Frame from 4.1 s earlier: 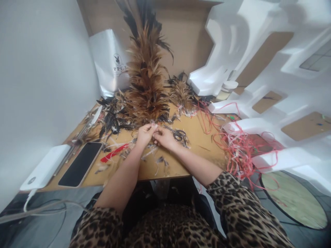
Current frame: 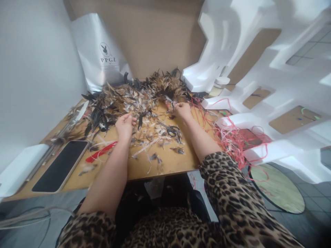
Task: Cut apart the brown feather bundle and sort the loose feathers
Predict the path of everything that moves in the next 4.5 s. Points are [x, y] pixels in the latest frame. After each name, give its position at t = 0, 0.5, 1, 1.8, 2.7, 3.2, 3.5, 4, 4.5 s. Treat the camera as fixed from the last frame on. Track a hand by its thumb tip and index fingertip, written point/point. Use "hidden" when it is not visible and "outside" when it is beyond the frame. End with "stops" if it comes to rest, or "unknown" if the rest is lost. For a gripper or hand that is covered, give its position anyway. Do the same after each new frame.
left hand: [132, 116]/[132, 115] [134, 117]/[134, 116] [130, 116]/[130, 114] [112, 115]/[107, 114] unknown
right hand: [176, 107]/[174, 109] [195, 111]/[194, 113] [194, 107]/[191, 107] [122, 104]/[133, 94] [141, 121]/[140, 109] [148, 131]/[144, 130] [148, 122]/[144, 118] [147, 154]/[150, 150] [146, 153]/[147, 150]

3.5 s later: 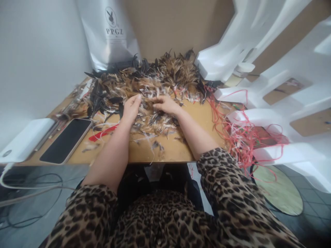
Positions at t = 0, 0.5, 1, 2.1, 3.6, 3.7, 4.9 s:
left hand: [141, 95]/[142, 97] [129, 93]/[130, 96] [121, 91]/[118, 89] [114, 94]/[115, 90] [66, 88]/[84, 87] [63, 87]/[82, 87] outside
right hand: [154, 107]/[150, 102] [150, 139]/[153, 136] [149, 138]/[150, 136] [141, 125]/[141, 123] [132, 116]/[133, 118] [128, 118]/[128, 118] [110, 148]/[109, 145]

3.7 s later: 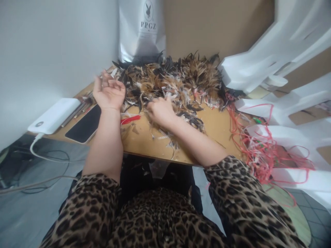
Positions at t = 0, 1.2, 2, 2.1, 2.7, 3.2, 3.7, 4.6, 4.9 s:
left hand: [98, 71]/[113, 74] outside outside [107, 46]/[111, 45] [161, 93]/[162, 96] [160, 93]/[162, 102] [165, 108]/[161, 109] [169, 106]/[168, 106] [167, 104]/[167, 105]
right hand: [149, 112]/[148, 112] [130, 137]/[129, 134] [135, 120]/[137, 123] [163, 106]/[162, 109] [180, 100]/[177, 101] [175, 102]/[172, 101] [173, 102]/[170, 102] [169, 101]/[170, 104] [172, 98]/[173, 103]

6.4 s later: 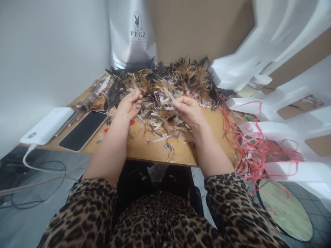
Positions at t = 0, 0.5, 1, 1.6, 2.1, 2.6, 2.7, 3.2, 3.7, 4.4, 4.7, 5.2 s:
small tuft of tan feathers: [135, 84] [140, 87] [150, 93] [150, 93] [155, 100] [160, 108] [161, 108] [145, 87] [162, 101] [157, 97] [161, 100] [161, 101]
left hand: [142, 93]/[139, 94] [146, 96]/[143, 96] [153, 104]/[152, 104] [153, 104]/[152, 104] [156, 110]/[155, 109] [160, 115]/[159, 114] [161, 116]/[159, 116] [150, 100]/[149, 100] [163, 112]/[162, 111] [160, 105]/[157, 106] [162, 109]/[161, 109] [163, 111]/[162, 111]
right hand: [175, 105]/[175, 108] [164, 121]/[169, 123] [171, 111]/[168, 112] [171, 106]/[167, 105] [170, 106]/[165, 107] [169, 106]/[165, 106] [169, 107]/[164, 106] [179, 102]/[175, 101] [172, 102]/[169, 102] [167, 102]/[166, 106] [163, 106]/[165, 108] [162, 106]/[163, 108]

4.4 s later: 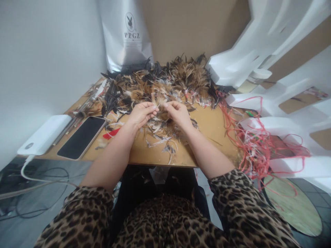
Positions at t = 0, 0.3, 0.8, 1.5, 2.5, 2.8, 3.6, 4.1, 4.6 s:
left hand: [158, 107]/[155, 108] [161, 111]/[160, 111] [161, 113]/[161, 113] [162, 113]/[161, 113] [159, 110]/[158, 110] [161, 109]/[159, 109] [162, 113]/[161, 113] [162, 114]/[162, 115] [159, 111]/[159, 111]
right hand: [164, 104]/[164, 108] [160, 108]/[163, 109] [160, 108]/[162, 109] [162, 108]/[162, 109] [162, 105]/[163, 106] [161, 105]/[163, 111] [160, 108]/[162, 110] [159, 108]/[162, 111] [158, 113]/[158, 110]

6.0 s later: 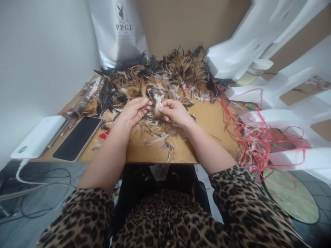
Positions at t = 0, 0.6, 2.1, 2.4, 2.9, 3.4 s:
small tuft of tan feathers: [144, 90] [154, 97] [161, 98] [151, 89] [141, 86] [143, 86]
left hand: [149, 101]/[148, 101] [157, 106]/[155, 107] [159, 110]/[158, 111] [152, 102]/[150, 104] [146, 97]/[144, 99] [147, 98]/[145, 100]
right hand: [157, 109]/[160, 110] [161, 110]/[162, 112] [157, 106]/[160, 106] [157, 107]/[157, 107] [156, 117]/[154, 113] [161, 108]/[160, 108]

